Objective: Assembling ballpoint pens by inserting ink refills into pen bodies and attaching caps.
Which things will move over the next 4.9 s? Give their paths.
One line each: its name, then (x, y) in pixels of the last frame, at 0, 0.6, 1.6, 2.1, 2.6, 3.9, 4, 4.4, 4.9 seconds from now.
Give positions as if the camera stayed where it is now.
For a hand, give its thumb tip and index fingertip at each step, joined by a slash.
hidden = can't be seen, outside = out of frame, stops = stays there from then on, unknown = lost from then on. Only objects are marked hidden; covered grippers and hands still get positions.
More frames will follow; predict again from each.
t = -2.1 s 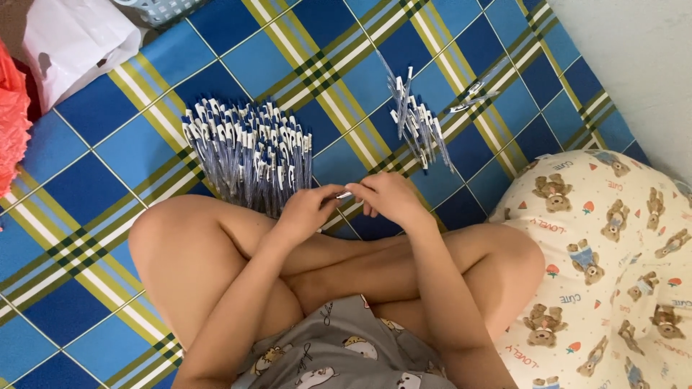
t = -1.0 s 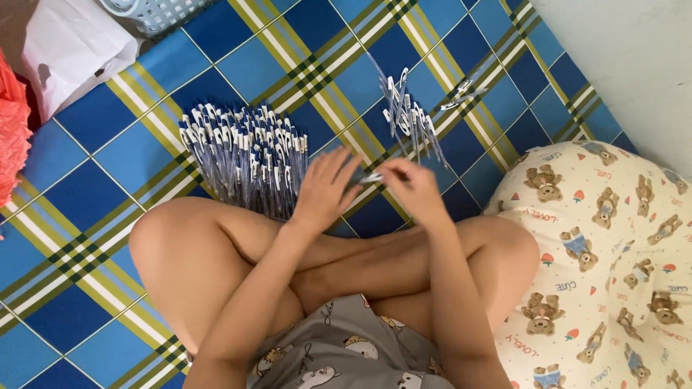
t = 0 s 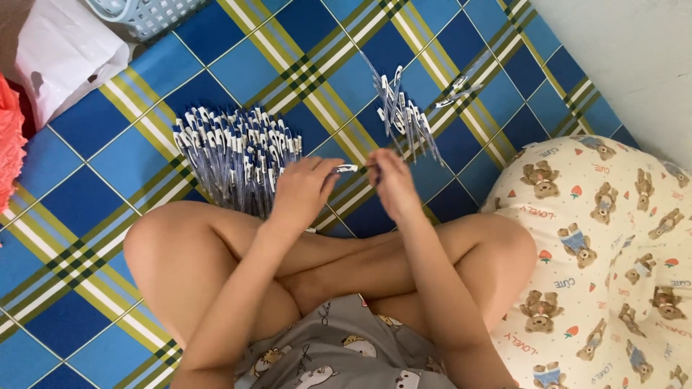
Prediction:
clear pen with white clip: (337, 170) (312, 155) (308, 184) (313, 185) (311, 186) (338, 193) (338, 193) (329, 191) (293, 163)
left hand: (336, 174)/(342, 166) (304, 154)/(309, 150) (315, 185)/(313, 173) (315, 193)/(317, 180) (314, 193)/(315, 182) (338, 207)/(337, 193) (341, 207)/(338, 193) (328, 201)/(329, 189) (300, 165)/(290, 146)
right hand: (380, 151)/(372, 158) (353, 163)/(351, 160) (356, 158)/(352, 148) (372, 149)/(375, 135) (363, 153)/(364, 139) (359, 157)/(350, 146) (358, 157)/(348, 145) (345, 178)/(342, 174) (394, 144)/(401, 139)

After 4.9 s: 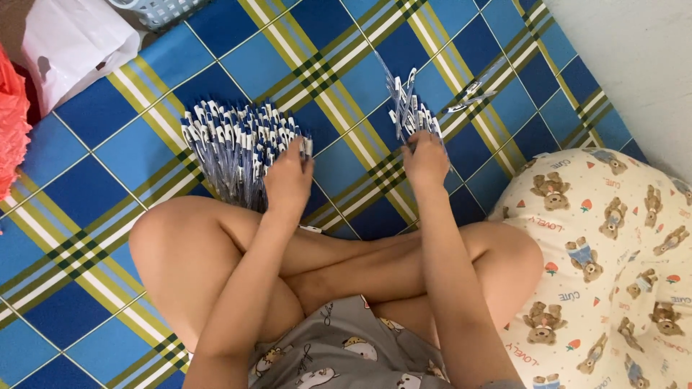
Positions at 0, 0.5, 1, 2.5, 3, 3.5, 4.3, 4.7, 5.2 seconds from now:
clear pen with white clip: (414, 138) (380, 168) (353, 183) (317, 161) (313, 197) (319, 183) (331, 187) (342, 189) (336, 193)
left hand: (311, 163)/(301, 143) (335, 166)/(329, 154) (353, 187)/(357, 174) (313, 166)/(319, 159) (314, 184)/(319, 170) (320, 191)/(324, 175) (333, 198)/(337, 181) (342, 201)/(344, 184) (333, 201)/(340, 190)
right hand: (406, 146)/(412, 142) (393, 197)/(389, 187) (359, 163)/(360, 165) (368, 167)/(366, 161) (372, 157)/(369, 165) (386, 150)/(379, 159) (379, 158)/(366, 150) (357, 163)/(343, 161) (341, 174)/(364, 209)

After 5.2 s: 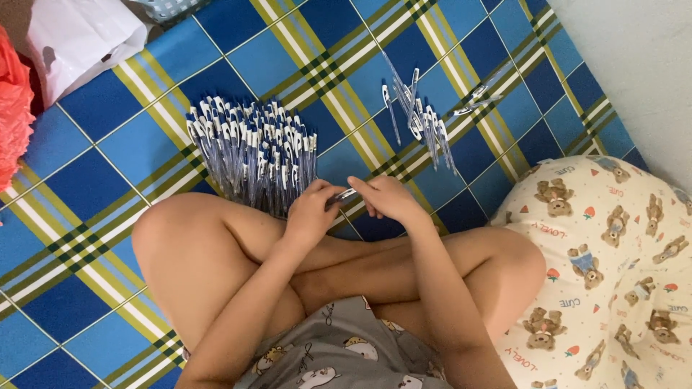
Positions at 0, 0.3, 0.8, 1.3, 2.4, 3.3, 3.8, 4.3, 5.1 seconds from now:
clear pen with white clip: (342, 196) (295, 160) hidden hidden hidden hidden hidden hidden hidden
clear pen with white clip: (390, 110) (391, 111) (345, 157) (349, 201) (346, 178) (318, 192) (329, 200) (332, 190) (338, 195)
left hand: (338, 203)/(346, 192) (298, 167)/(287, 142) (329, 165)/(321, 156) (355, 198)/(355, 185) (340, 173)/(348, 169) (324, 190)/(323, 171) (334, 194)/(329, 180) (334, 199)/(338, 183) (337, 202)/(344, 187)
right hand: (348, 177)/(370, 213) (398, 137)/(405, 130) (356, 191)/(356, 169) (362, 171)/(362, 171) (356, 175)/(349, 177) (376, 164)/(372, 171) (367, 169)/(363, 179) (397, 155)/(388, 168) (391, 166)/(372, 162)

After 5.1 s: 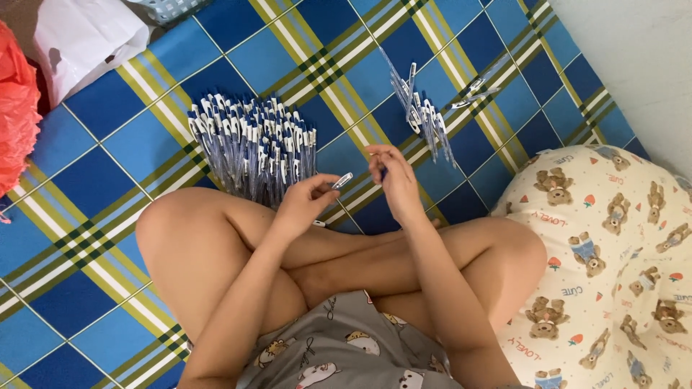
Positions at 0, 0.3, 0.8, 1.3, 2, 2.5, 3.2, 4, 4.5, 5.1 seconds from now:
clear pen with white clip: (335, 186) (355, 191) (347, 190) (351, 196) (290, 153) hidden hidden hidden hidden hidden
clear pen with white clip: (474, 98) (474, 98) (474, 98) (474, 98) (475, 94) (454, 108) (349, 182) (345, 170) (322, 151) (315, 175)
thin ink refill: hidden hidden hidden hidden hidden hidden hidden hidden (352, 157) (366, 161)
left hand: (334, 194)/(341, 179) (353, 204)/(355, 188) (344, 201)/(350, 186) (346, 205)/(355, 193) (295, 164)/(281, 140) (316, 167)/(300, 136) (347, 191)/(352, 180) (337, 165)/(339, 164) (312, 153)/(320, 148) (312, 181)/(315, 166)
right hand: (386, 156)/(367, 152) (380, 153)/(359, 156) (365, 159)/(356, 172) (366, 184)/(368, 193) (463, 123)/(460, 99) (446, 117)/(449, 108) (373, 157)/(363, 159) (358, 161)/(346, 167) (371, 159)/(369, 158) (381, 151)/(376, 160)

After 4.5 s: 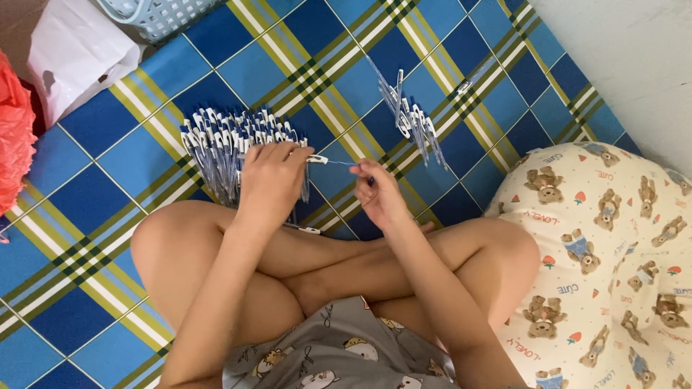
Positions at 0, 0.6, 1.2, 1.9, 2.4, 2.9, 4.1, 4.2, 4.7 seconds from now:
clear pen with white clip: (308, 158) (304, 182) (316, 187) (318, 191) (332, 196) (330, 195) (286, 160) (288, 161) hidden
clear pen with white clip: hidden hidden hidden hidden hidden hidden (434, 139) (435, 141) (352, 174)
thin ink refill: (344, 163) (358, 166) (357, 166) hidden hidden hidden hidden hidden hidden
left hand: (303, 160)/(311, 155) (305, 188)/(308, 174) (321, 194)/(319, 181) (323, 201)/(323, 186) (335, 207)/(335, 192) (335, 204)/(335, 190) (293, 172)/(278, 150) (295, 172)/(279, 150) (339, 179)/(336, 167)
right hand: (363, 164)/(361, 163) (373, 156)/(368, 165) (380, 147)/(376, 160) (347, 170)/(346, 162) (354, 164)/(342, 160) (358, 163)/(344, 160) (434, 144)/(442, 145) (434, 144)/(439, 146) (354, 184)/(356, 182)

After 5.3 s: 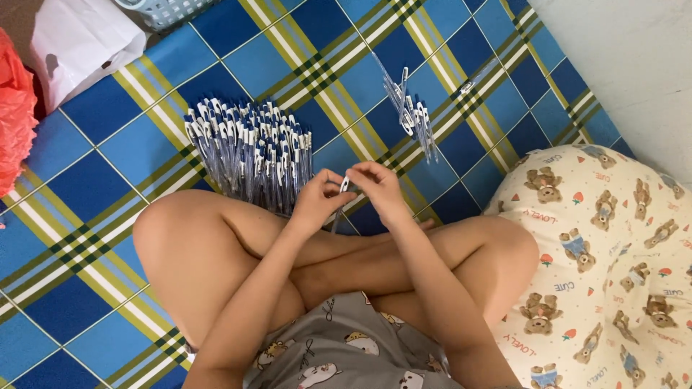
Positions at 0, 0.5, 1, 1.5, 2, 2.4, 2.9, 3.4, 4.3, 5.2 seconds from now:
clear pen with white clip: (341, 199) (345, 190) (340, 168) (311, 156) (321, 199) (321, 197) (327, 188) (333, 188) (339, 196) (294, 159)
thin ink refill: hidden hidden hidden (351, 162) (367, 171) (362, 174) (367, 166) hidden hidden hidden
left hand: (355, 196)/(345, 184) (349, 193)/(351, 183) (333, 166)/(340, 162) (313, 160)/(318, 149) (322, 177)/(333, 177) (324, 179)/(331, 176) (337, 194)/(335, 181) (338, 194)/(338, 182) (342, 202)/(346, 195) (301, 161)/(285, 139)
right hand: (346, 170)/(347, 169) (389, 147)/(380, 148) (351, 165)/(339, 170) (372, 158)/(368, 159) (372, 156)/(368, 169) (371, 156)/(367, 169) (374, 152)/(371, 169) (370, 159)/(355, 158) (343, 177)/(364, 209) (430, 142)/(435, 142)

